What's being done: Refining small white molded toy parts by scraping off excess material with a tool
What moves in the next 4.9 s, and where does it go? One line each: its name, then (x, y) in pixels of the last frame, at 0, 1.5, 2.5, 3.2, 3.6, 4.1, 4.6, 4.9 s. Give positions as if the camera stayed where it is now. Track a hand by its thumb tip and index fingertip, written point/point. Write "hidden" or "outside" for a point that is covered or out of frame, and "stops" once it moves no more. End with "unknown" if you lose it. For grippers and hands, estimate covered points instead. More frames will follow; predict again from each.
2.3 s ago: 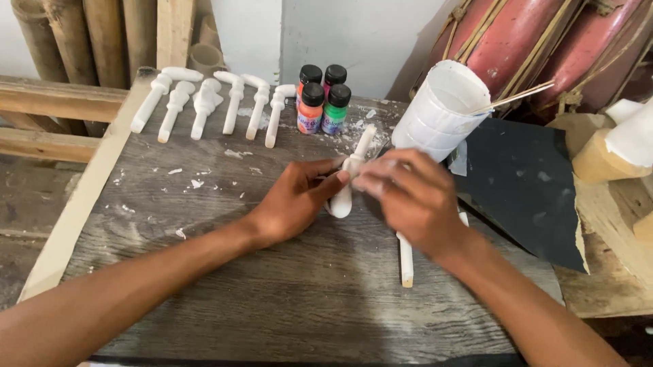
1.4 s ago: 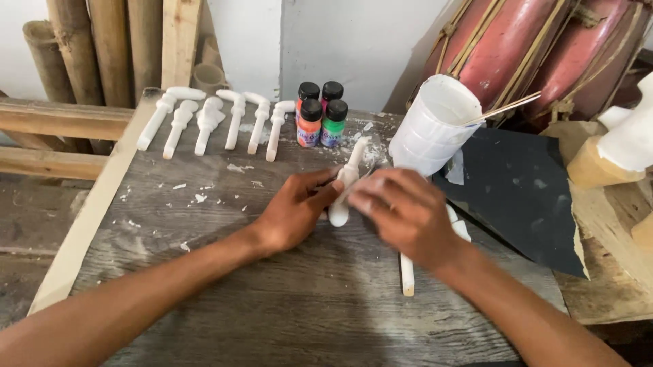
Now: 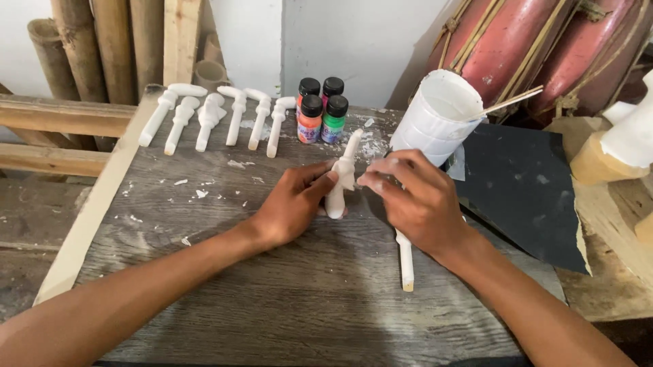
folded gray sandpaper: hidden (370, 174) (372, 199) (370, 171) (371, 172) (372, 174) (378, 165) (380, 162)
left hand: (338, 175)/(353, 172) (347, 180)/(354, 177) (344, 181)/(349, 178) (347, 183)/(351, 180) (344, 182)/(352, 175) (347, 181)/(352, 176) (322, 172)/(343, 180) (341, 177)/(347, 179)
right hand: (374, 172)/(366, 183) (350, 201)/(347, 205) (371, 174)/(364, 180) (350, 197)/(349, 202) (363, 186)/(362, 190) (351, 197)/(348, 202) (382, 167)/(371, 168) (387, 162)/(380, 150)

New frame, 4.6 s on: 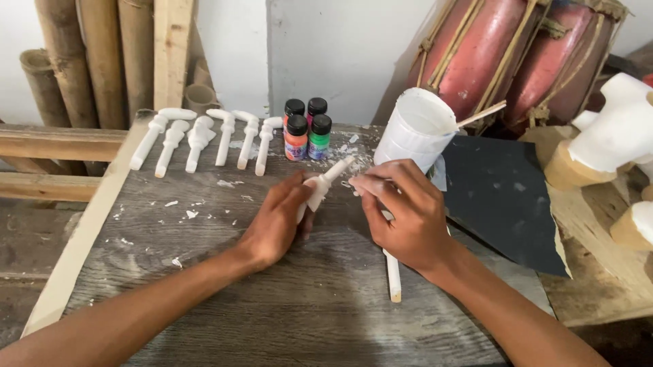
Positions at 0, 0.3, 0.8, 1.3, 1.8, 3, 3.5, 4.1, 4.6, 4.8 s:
white molded toy part: (319, 188) (322, 187) (319, 187) (335, 196) (330, 199) (330, 195) stops
folded gray sandpaper: (359, 179) (360, 177) (354, 178) (350, 199) (355, 191) (350, 203) hidden hidden hidden hidden
left hand: (308, 188)/(329, 195) (326, 192)/(333, 193) (310, 194)/(330, 183) (344, 217)/(334, 190) (344, 222)/(325, 202) (346, 219)/(329, 197) (343, 216)/(335, 196) stops
right hand: (363, 182)/(353, 183) (367, 176)/(360, 166) (359, 182)/(358, 170) (355, 190)/(352, 194) (340, 210)/(340, 213) (344, 192)/(350, 197) (351, 187)/(352, 193) (353, 193)/(353, 193) (341, 197)/(344, 202) (342, 200)/(345, 204)

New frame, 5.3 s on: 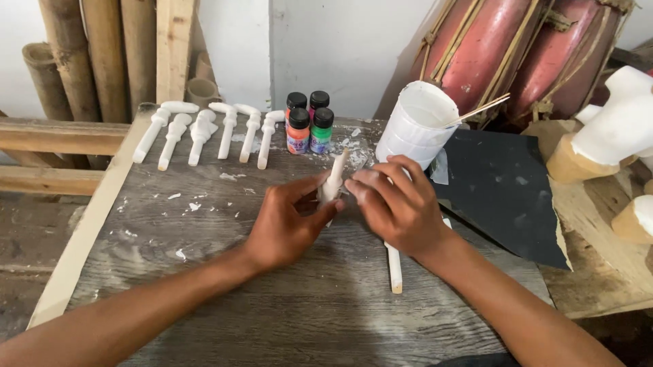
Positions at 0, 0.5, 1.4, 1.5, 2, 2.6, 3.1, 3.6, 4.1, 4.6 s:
right hand: (349, 185)/(355, 189) (344, 186)/(354, 193) (337, 199)/(341, 201) (344, 196)/(351, 192) (350, 187)/(353, 186) (350, 186)/(356, 190) (355, 188)/(356, 188) (344, 198)/(344, 199) (354, 188)/(354, 188) (350, 186)/(352, 192)

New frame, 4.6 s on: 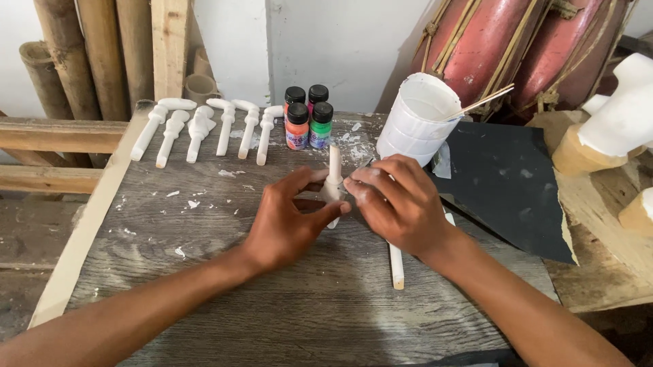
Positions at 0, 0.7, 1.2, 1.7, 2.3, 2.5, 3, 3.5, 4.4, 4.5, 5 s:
left hand: (349, 206)/(337, 175) (346, 206)/(338, 182) (345, 205)/(347, 179) (344, 203)/(345, 178) (347, 206)/(342, 184) (350, 207)/(341, 185) (344, 204)/(337, 184) (347, 207)/(339, 186) (351, 209)/(342, 189) (350, 209)/(342, 188) (348, 212)/(341, 182)
right hand: (350, 183)/(352, 189) (338, 194)/(344, 199) (337, 202)/(342, 203) (352, 183)/(355, 185) (351, 185)/(353, 187) (343, 195)/(346, 195) (345, 191)/(345, 194) (350, 185)/(354, 189) (352, 191)/(355, 195) stops

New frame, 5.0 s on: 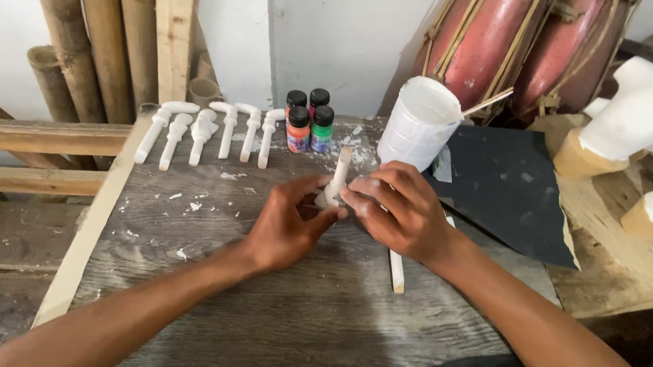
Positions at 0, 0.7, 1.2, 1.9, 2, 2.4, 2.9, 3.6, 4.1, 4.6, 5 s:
folded gray sandpaper: (357, 178) (337, 203) (337, 194) (336, 192) (337, 191) (335, 195) (342, 186) (354, 174) (355, 182) (364, 174) (359, 175)
left hand: (346, 215)/(339, 186) (347, 215)/(338, 191) (347, 213)/(336, 191) (350, 215)/(337, 192) (349, 215)/(336, 193) (349, 217)/(327, 190) (334, 204)/(342, 182) (340, 207)/(335, 185) (346, 208)/(339, 186) (346, 208)/(336, 184) (341, 206)/(337, 186)
right hand: (351, 197)/(350, 199) (343, 202)/(346, 203) (353, 190)/(348, 196) (351, 189)/(345, 195) (350, 191)/(347, 198) (351, 194)/(349, 200) (356, 180)/(351, 185) (343, 192)/(348, 196) (354, 184)/(354, 187) (354, 186)/(356, 190) (343, 194)/(350, 200)

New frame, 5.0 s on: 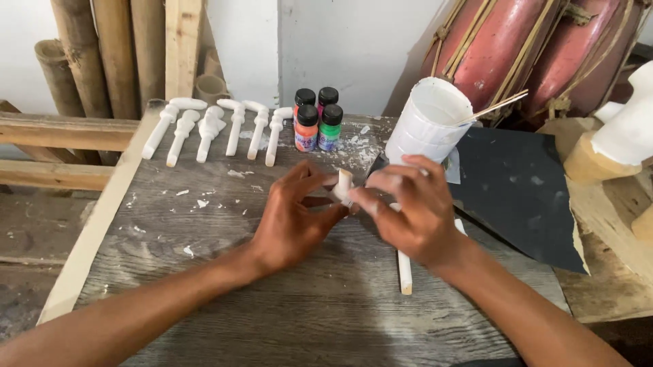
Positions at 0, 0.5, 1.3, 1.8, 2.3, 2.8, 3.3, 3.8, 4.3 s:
folded gray sandpaper: (371, 173) (369, 178) (358, 185) (370, 170) (356, 193) (351, 199) (347, 207) (347, 203) (347, 201)
right hand: (355, 192)/(362, 198) (351, 196)/(354, 202) (364, 186)/(359, 186) (366, 178)/(371, 164) (360, 186)/(357, 194) (354, 195)/(359, 206) (352, 200)/(346, 211) (348, 201)/(349, 207) (352, 198)/(351, 206)

